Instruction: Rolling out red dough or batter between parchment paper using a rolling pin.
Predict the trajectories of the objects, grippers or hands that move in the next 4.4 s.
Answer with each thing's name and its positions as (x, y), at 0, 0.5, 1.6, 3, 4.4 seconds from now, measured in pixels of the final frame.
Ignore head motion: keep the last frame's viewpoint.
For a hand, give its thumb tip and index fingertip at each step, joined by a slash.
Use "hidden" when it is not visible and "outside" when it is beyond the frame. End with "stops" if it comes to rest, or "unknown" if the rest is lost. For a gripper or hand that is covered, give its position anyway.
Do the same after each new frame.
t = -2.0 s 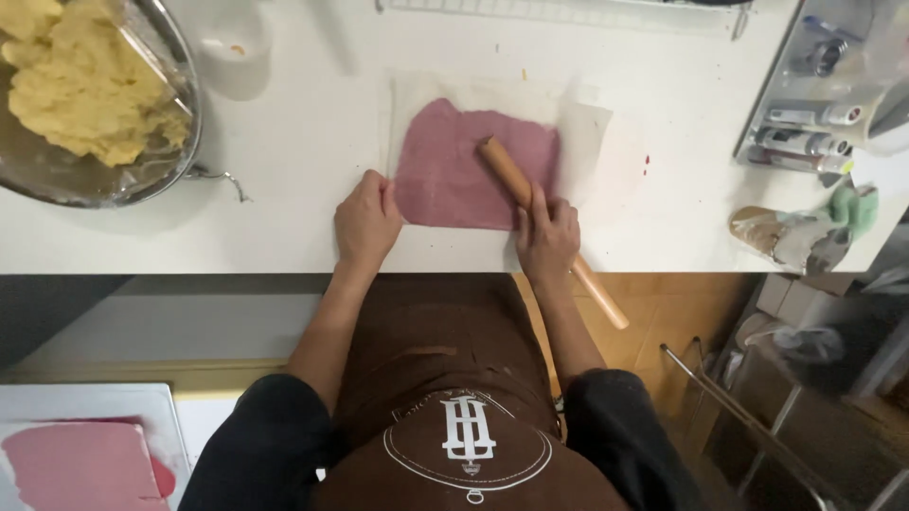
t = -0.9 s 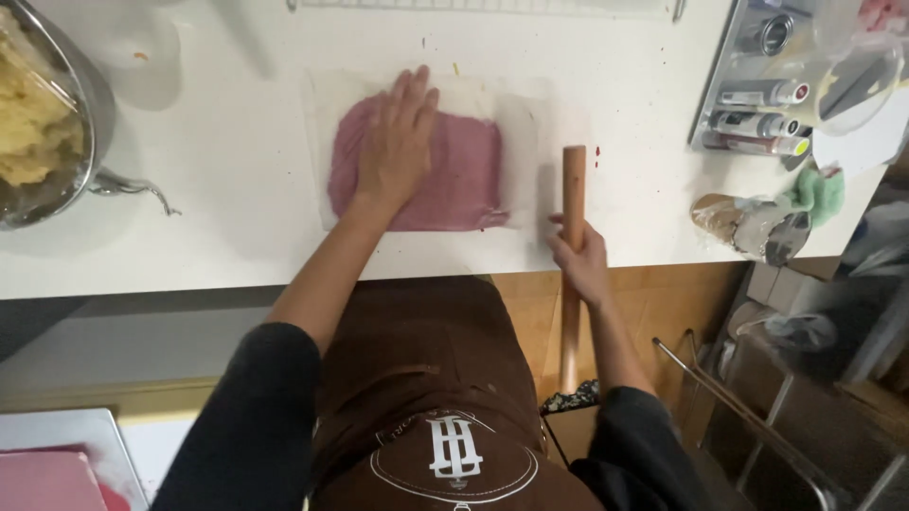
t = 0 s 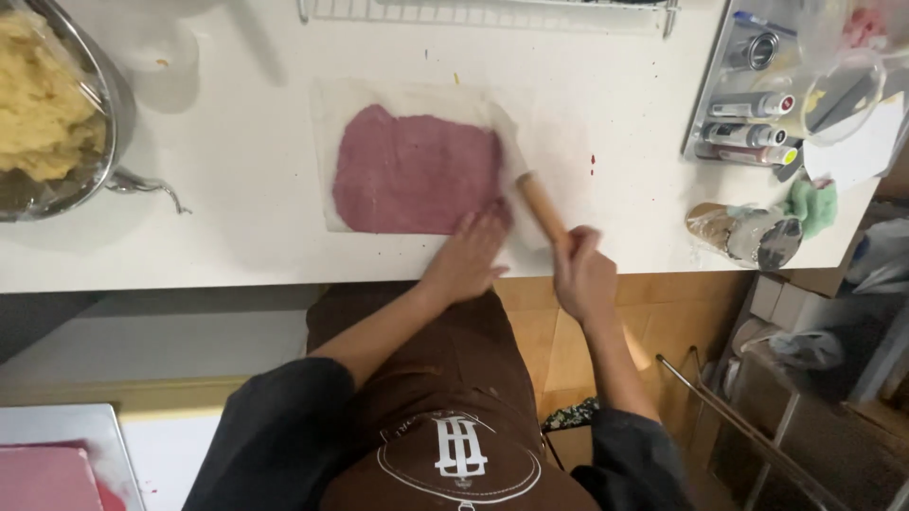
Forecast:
wooden rolling pin: (582, 267) (551, 236) (593, 186) (658, 122) (658, 122)
silicone spatula with pale blue handle: hidden hidden hidden (641, 147) (569, 201)
folded parchment paper: (418, 159) (418, 159) (418, 159) (425, 141) (418, 146)
left hand: (507, 265)/(504, 220) (515, 286)/(512, 250) (478, 273)/(489, 230) (524, 100)/(525, 84) (421, 228)/(425, 228)
right hand: (557, 241)/(574, 236) (498, 236)/(501, 218) (546, 181)/(553, 156) (643, 208)/(614, 205) (607, 221)/(599, 206)

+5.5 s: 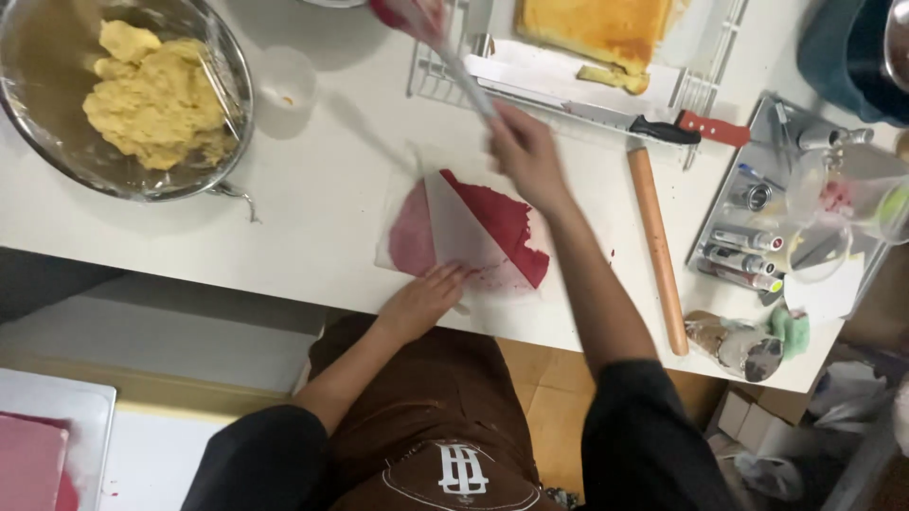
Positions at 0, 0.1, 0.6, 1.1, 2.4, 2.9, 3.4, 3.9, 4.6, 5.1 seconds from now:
silicone spatula with pale blue handle: (457, 71) (413, 57) (471, 111) (492, 128) (442, 231) (444, 223) (490, 185) (501, 194) (484, 158) (438, 30)
folded parchment paper: (462, 230) (460, 232) (459, 231) (450, 234) (447, 277) (447, 283) (459, 272) (457, 271) (477, 229) (477, 229)
steel mixing bowl with red residue: (334, 3) (334, 3) (334, 3) (331, 31) (379, 78) (379, 78) (379, 78) (379, 78) (342, 44) (384, 31)
scrap of red dough: (391, 11) outside (408, 54) (404, 53) (427, 65) (427, 65) (427, 65) (427, 65) hidden hidden
scrap of red dough: hidden hidden hidden hidden hidden hidden (440, 201) (435, 167) (396, 75) (431, 66)
left hand: (448, 295)/(459, 288) (451, 300)/(467, 276) (447, 289)/(464, 279) (321, 94)/(348, 110) (389, 373)/(397, 367) (370, 394)/(378, 395) (357, 389)/(363, 388) (349, 384)/(354, 380) (348, 104)/(366, 105) (393, 181)/(395, 154)
right hand: (494, 120)/(483, 105) (440, 92)/(427, 78) (511, 146)/(501, 137) (528, 169)/(521, 146) (485, 190)/(480, 197) (489, 183)/(487, 189) (542, 155)/(529, 152) (540, 192)/(527, 176) (521, 185)/(513, 189) (492, 60)/(478, 19)

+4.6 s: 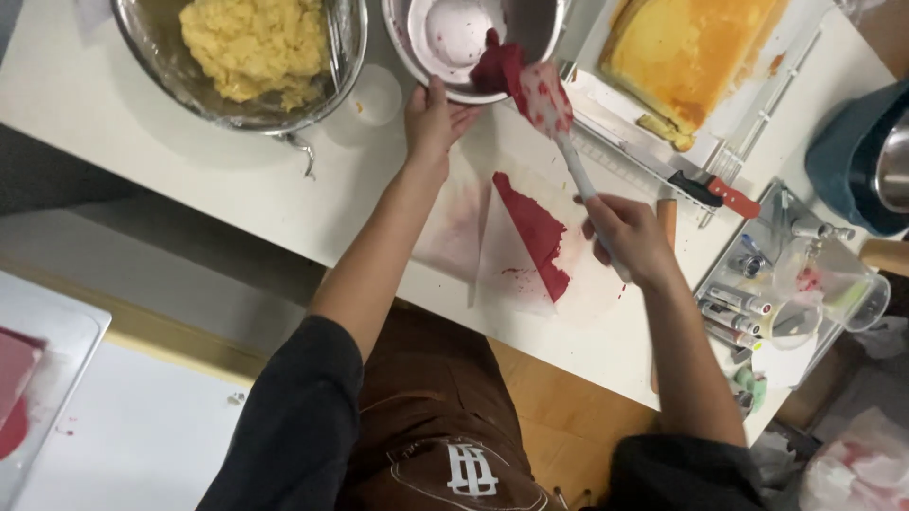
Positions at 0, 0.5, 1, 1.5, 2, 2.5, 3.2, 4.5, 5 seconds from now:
wooden rolling pin: (663, 291) (663, 291) (663, 291) (663, 291) (663, 291) (663, 291) (663, 291) (545, 287) (566, 358)
silicone spatula with pale blue handle: (575, 168) (565, 36) (528, 71) stops
folded parchment paper: (500, 236) (500, 236) (507, 247) (526, 243) (524, 239) (519, 235) (523, 235) (556, 253) (552, 259)
steel mixing bowl with red residue: (472, 21) (497, 27) stops
scrap of red dough: (498, 67) (521, 82) stops
left hand: (439, 81)/(451, 87) (453, 168)/(461, 142) (474, 178)/(485, 150) (484, 170)/(488, 151) (488, 164)/(482, 156) (494, 165)/(493, 152) (507, 149)/(497, 146) (511, 273)/(521, 234) (522, 268)/(542, 257)
right hand: (592, 202)/(577, 205) (604, 79)/(605, 38) (513, 314)/(516, 303) (610, 266)/(609, 269) (607, 251)/(606, 259) (608, 241)/(609, 245) (619, 228)/(620, 228) (519, 326)/(542, 310) (539, 383)/(561, 377)

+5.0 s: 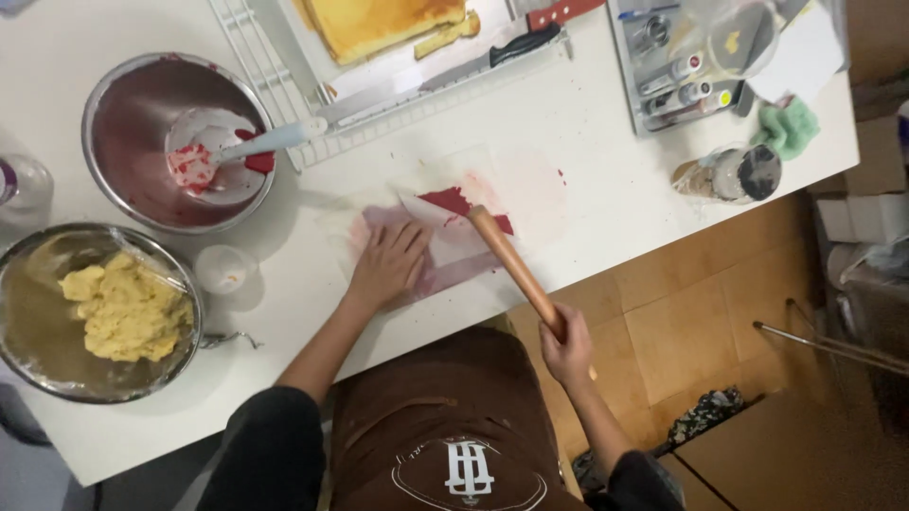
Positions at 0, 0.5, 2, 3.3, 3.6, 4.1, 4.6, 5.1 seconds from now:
wooden rolling pin: (533, 290) (499, 314) (444, 294) (422, 220) (418, 216) (458, 239) (453, 231) (461, 248)
folded parchment paper: (430, 230) (438, 241) (398, 252) (398, 252) (398, 252) (398, 252) (404, 252) (398, 258)
left hand: (422, 256)/(431, 232) (457, 171)/(471, 126) (406, 319)/(376, 290) (354, 196)/(330, 169) (337, 197)/(326, 191) (371, 291)/(366, 270) (336, 231)/(332, 228) (331, 255)/(334, 250)
right hand: (540, 324)/(552, 305) (514, 339)/(519, 318) (487, 295)/(487, 258) (428, 177)/(434, 134) (438, 173)/(442, 154) (517, 224)/(508, 209) (485, 198)/(463, 175) (480, 199)/(475, 194)

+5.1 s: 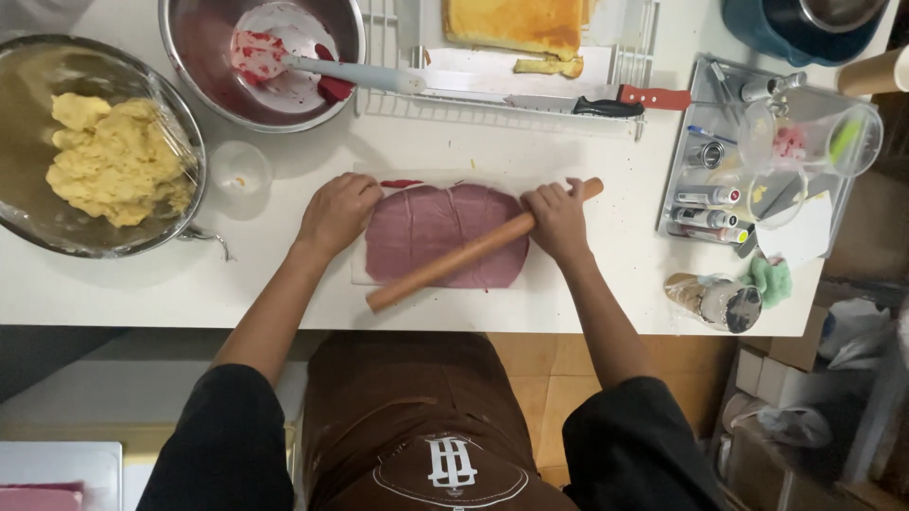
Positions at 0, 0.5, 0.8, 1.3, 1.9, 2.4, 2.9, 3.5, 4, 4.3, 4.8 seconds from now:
wooden rolling pin: (486, 244) (489, 250) (482, 218) (494, 253) (490, 269) (487, 238) (501, 239) (480, 286) (490, 324) (497, 350) (502, 355)
folded parchment paper: (443, 230) (443, 230) (444, 234) (442, 238) (442, 235) (449, 232) (452, 238) (453, 240) (449, 242) (448, 271) (448, 289)
left hand: (370, 201)/(375, 197) (366, 186)/(366, 183) (363, 199)/(373, 197) (355, 191)/(372, 183) (363, 182)/(365, 181) (455, 185)/(457, 176) (491, 190)/(490, 184) (450, 197)/(453, 192) (359, 218)/(360, 218) (345, 321)/(347, 326) (371, 403)/(370, 400)
right hand: (526, 206)/(524, 199) (525, 209)/(521, 194) (532, 207)/(524, 188) (534, 215)/(536, 224) (519, 230)/(519, 231) (523, 213)/(520, 214) (525, 216)/(522, 215) (524, 249)/(522, 246) (535, 286)/(527, 279) (550, 332)/(539, 326) (551, 377)/(561, 372)

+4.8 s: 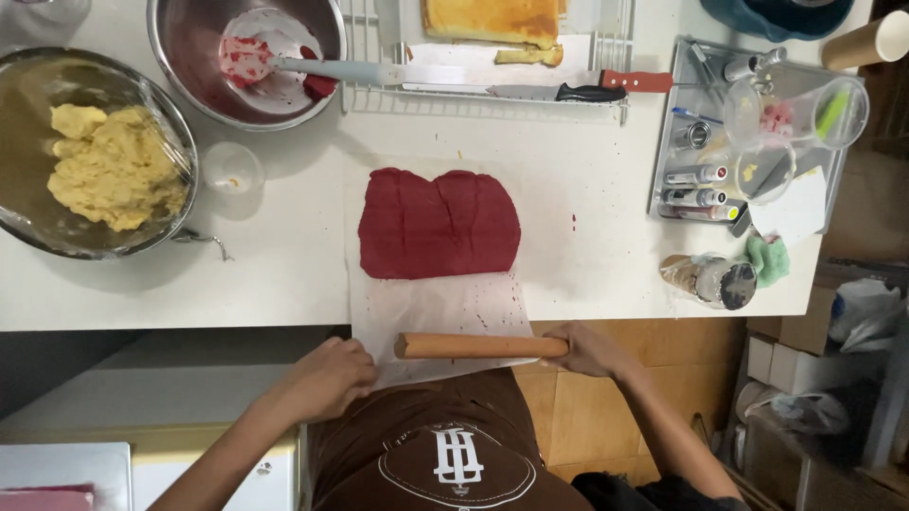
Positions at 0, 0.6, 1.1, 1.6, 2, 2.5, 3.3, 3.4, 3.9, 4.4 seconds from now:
wooden rolling pin: (497, 346) (527, 106) (509, 98) (554, 179) (487, 265) (440, 270) (436, 236) (440, 230) (442, 195) (439, 195)
folded parchment paper: (439, 281) (434, 225) (433, 219) (428, 213) stops
left hand: (365, 396)/(364, 393) (353, 187)/(344, 188) (352, 173)/(344, 173) (449, 230)/(444, 195) (353, 233)/(335, 196) (372, 276)/(360, 245) (387, 253)/(361, 213) (392, 233)/(360, 192) (385, 147)/(366, 110) (384, 152)/(367, 109)
right hand: (546, 367)/(556, 361) (527, 196)/(534, 194) (520, 182)/(528, 178) (562, 237)/(568, 231) (519, 288)/(526, 267) (478, 285)/(482, 254) (486, 256)/(507, 218) (486, 236)/(511, 199) (499, 156)/(523, 123) (494, 160)/(516, 126)

